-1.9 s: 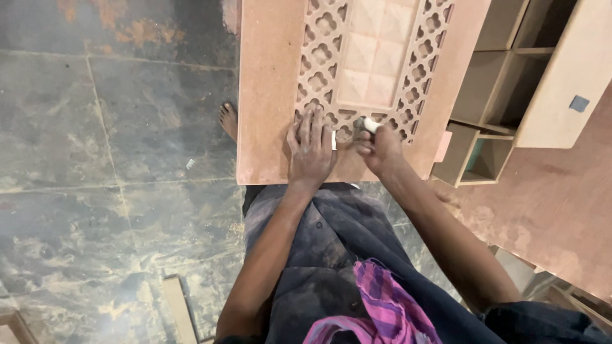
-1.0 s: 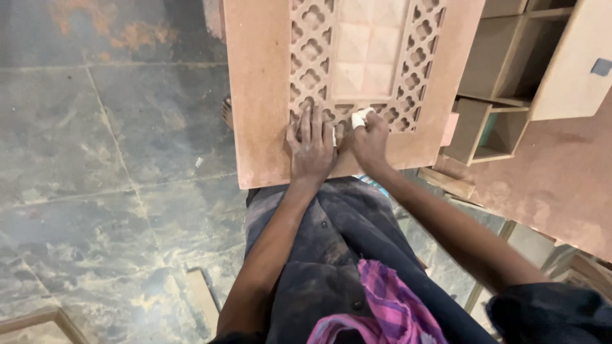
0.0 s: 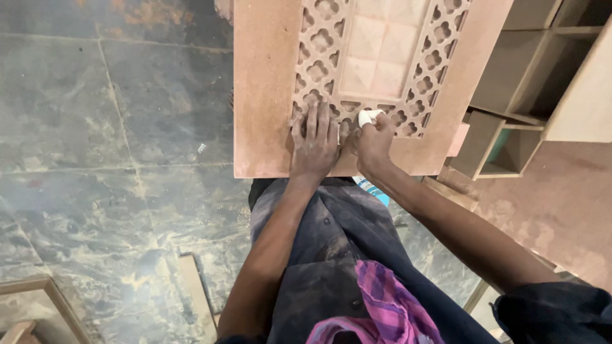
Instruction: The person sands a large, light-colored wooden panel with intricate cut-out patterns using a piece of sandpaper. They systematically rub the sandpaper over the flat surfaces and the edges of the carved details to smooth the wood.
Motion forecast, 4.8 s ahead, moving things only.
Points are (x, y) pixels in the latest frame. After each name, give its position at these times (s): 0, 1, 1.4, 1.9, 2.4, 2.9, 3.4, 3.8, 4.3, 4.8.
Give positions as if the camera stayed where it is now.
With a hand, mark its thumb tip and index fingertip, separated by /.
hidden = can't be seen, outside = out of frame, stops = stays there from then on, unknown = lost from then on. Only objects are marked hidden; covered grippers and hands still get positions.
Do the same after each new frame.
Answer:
small folded gray sandpaper: (360, 116) (363, 99) (370, 103) (363, 96) (346, 82) (342, 84) (358, 95) (358, 107) stops
left hand: (337, 131)/(331, 120) (342, 117)/(324, 96) (338, 113)/(321, 100) (339, 110)/(323, 99) (343, 116)/(326, 95) (345, 118)/(326, 96) (338, 113)/(327, 101) (347, 116)/(336, 101) stops
right hand: (361, 124)/(360, 121) (400, 98)/(389, 98) (385, 115)/(375, 113) (387, 103)/(369, 94) (379, 98)/(365, 93) (368, 97)/(358, 85) (378, 103)/(364, 97) (373, 104)/(368, 110) (373, 124)/(369, 118) (368, 112)/(364, 115)

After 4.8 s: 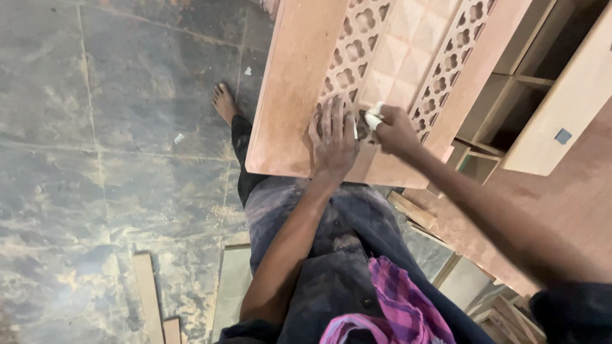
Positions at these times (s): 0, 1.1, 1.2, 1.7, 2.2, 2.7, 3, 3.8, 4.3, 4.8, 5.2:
small folded gray sandpaper: (363, 115) (360, 120) (359, 122) (389, 104) (397, 121) (404, 128) (403, 130) (362, 119) (369, 121) (372, 135) (372, 135)
left hand: (353, 125)/(348, 108) (352, 125)/(349, 110) (352, 124)/(349, 108) (344, 138)/(344, 122) (350, 145)/(362, 122) (342, 138)/(339, 121) (353, 138)/(342, 118) (350, 142)/(351, 121) (351, 137)/(353, 115) (353, 135)/(353, 113) (354, 131)/(354, 111)
right hand: (371, 119)/(366, 121) (368, 128)/(364, 118) (366, 131)/(364, 128) (405, 105)/(399, 106) (404, 133)/(401, 123) (412, 142)/(406, 134) (412, 143)/(406, 136) (367, 120)/(363, 118) (371, 124)/(367, 122) (370, 145)/(370, 141) (375, 144)/(373, 140)

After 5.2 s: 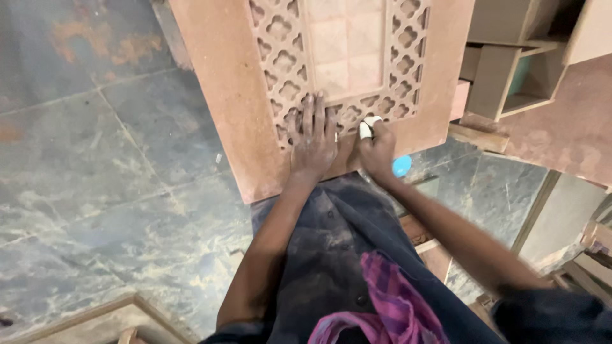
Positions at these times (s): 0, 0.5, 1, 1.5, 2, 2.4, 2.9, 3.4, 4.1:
small folded gray sandpaper: (365, 121) (366, 122) (385, 124) (385, 122) (374, 126) (373, 121) (391, 116) (386, 123) (370, 106)
left hand: (336, 127)/(330, 109) (336, 127)/(331, 109) (342, 128)/(340, 111) (345, 132)/(341, 111) (341, 140)/(337, 112) (348, 142)/(342, 111) (370, 142)/(346, 131) (363, 147)/(342, 136) (359, 144)/(336, 141)
right hand: (371, 130)/(368, 127) (381, 143)/(373, 135) (402, 127)/(400, 117) (395, 139)/(385, 127) (394, 144)/(374, 132) (389, 135)/(379, 124) (399, 122)/(388, 119) (406, 120)/(389, 123) (418, 99)/(385, 115)

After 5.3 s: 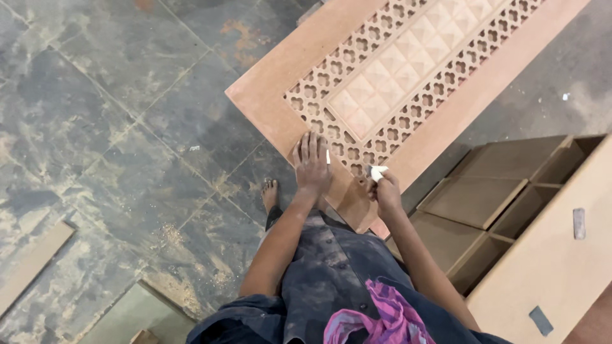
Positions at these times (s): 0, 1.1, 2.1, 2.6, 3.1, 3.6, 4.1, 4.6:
small folded gray sandpaper: (369, 171) (348, 160) (357, 135) (354, 145) (352, 141) (350, 147) (367, 139) (376, 170)
left hand: (328, 158)/(323, 138) (328, 157)/(322, 140) (332, 140)/(324, 125) (334, 136)/(327, 125) (329, 144)/(323, 127) (330, 145)/(324, 130) (329, 150)/(323, 132) (325, 149)/(319, 132)
right hand: (378, 184)/(371, 176) (356, 161)/(354, 156) (361, 145)/(350, 136) (363, 153)/(351, 143) (359, 148)/(359, 143) (358, 162)/(355, 160) (374, 144)/(366, 144) (383, 178)/(376, 171)

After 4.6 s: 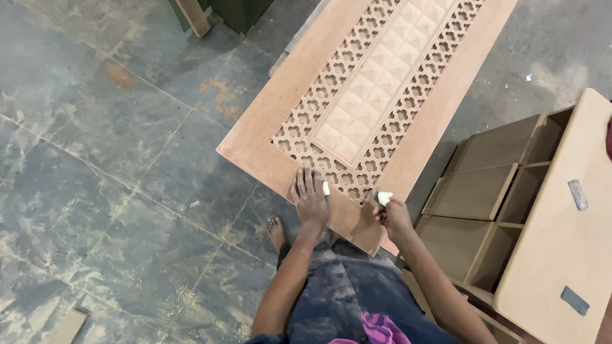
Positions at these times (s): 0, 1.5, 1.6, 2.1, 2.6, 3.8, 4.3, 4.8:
small folded gray sandpaper: (376, 196) (345, 159) (350, 156) (340, 149) (340, 159) (339, 169) (348, 182) (343, 210)
left hand: (325, 186)/(316, 171) (350, 171)/(331, 164) (352, 172)/(331, 164) (351, 161)/(331, 157) (362, 172)/(332, 161) (309, 201)/(313, 188) (294, 183)/(303, 168) (315, 182)/(325, 168)
right hand: (384, 202)/(376, 196) (361, 155)/(351, 157) (365, 157)/(352, 158) (339, 144)/(343, 147) (342, 148)/(343, 148) (339, 170)/(337, 179) (348, 179)/(344, 184) (344, 218)/(344, 213)

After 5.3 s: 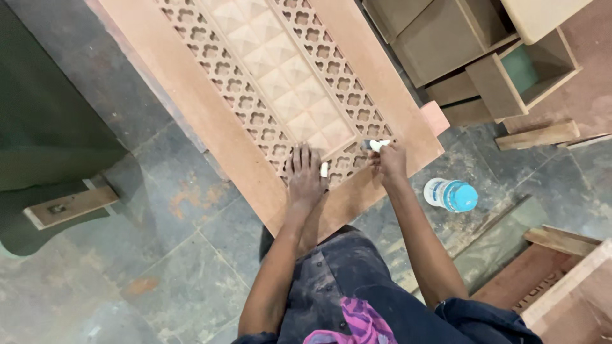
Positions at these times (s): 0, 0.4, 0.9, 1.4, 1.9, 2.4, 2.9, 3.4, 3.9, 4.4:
small folded gray sandpaper: (367, 144) (377, 138) (365, 140) (368, 140) (359, 145) (353, 142) (343, 151) (370, 159) (332, 147) (336, 152)
left hand: (326, 168)/(314, 147) (323, 163)/(312, 143) (324, 165)/(314, 140) (324, 159)/(314, 139) (326, 157)/(316, 134) (329, 158)/(324, 132) (330, 151)/(320, 128) (326, 157)/(321, 131) (312, 161)/(306, 138) (312, 155)/(305, 135)
right hand: (379, 149)/(372, 145) (382, 143)/(375, 139) (372, 144)/(366, 141) (369, 147)/(365, 144) (361, 151)/(358, 148) (359, 146)/(357, 147) (344, 153)/(346, 154) (378, 159)/(371, 158) (337, 156)/(334, 151) (341, 155)/(341, 152)

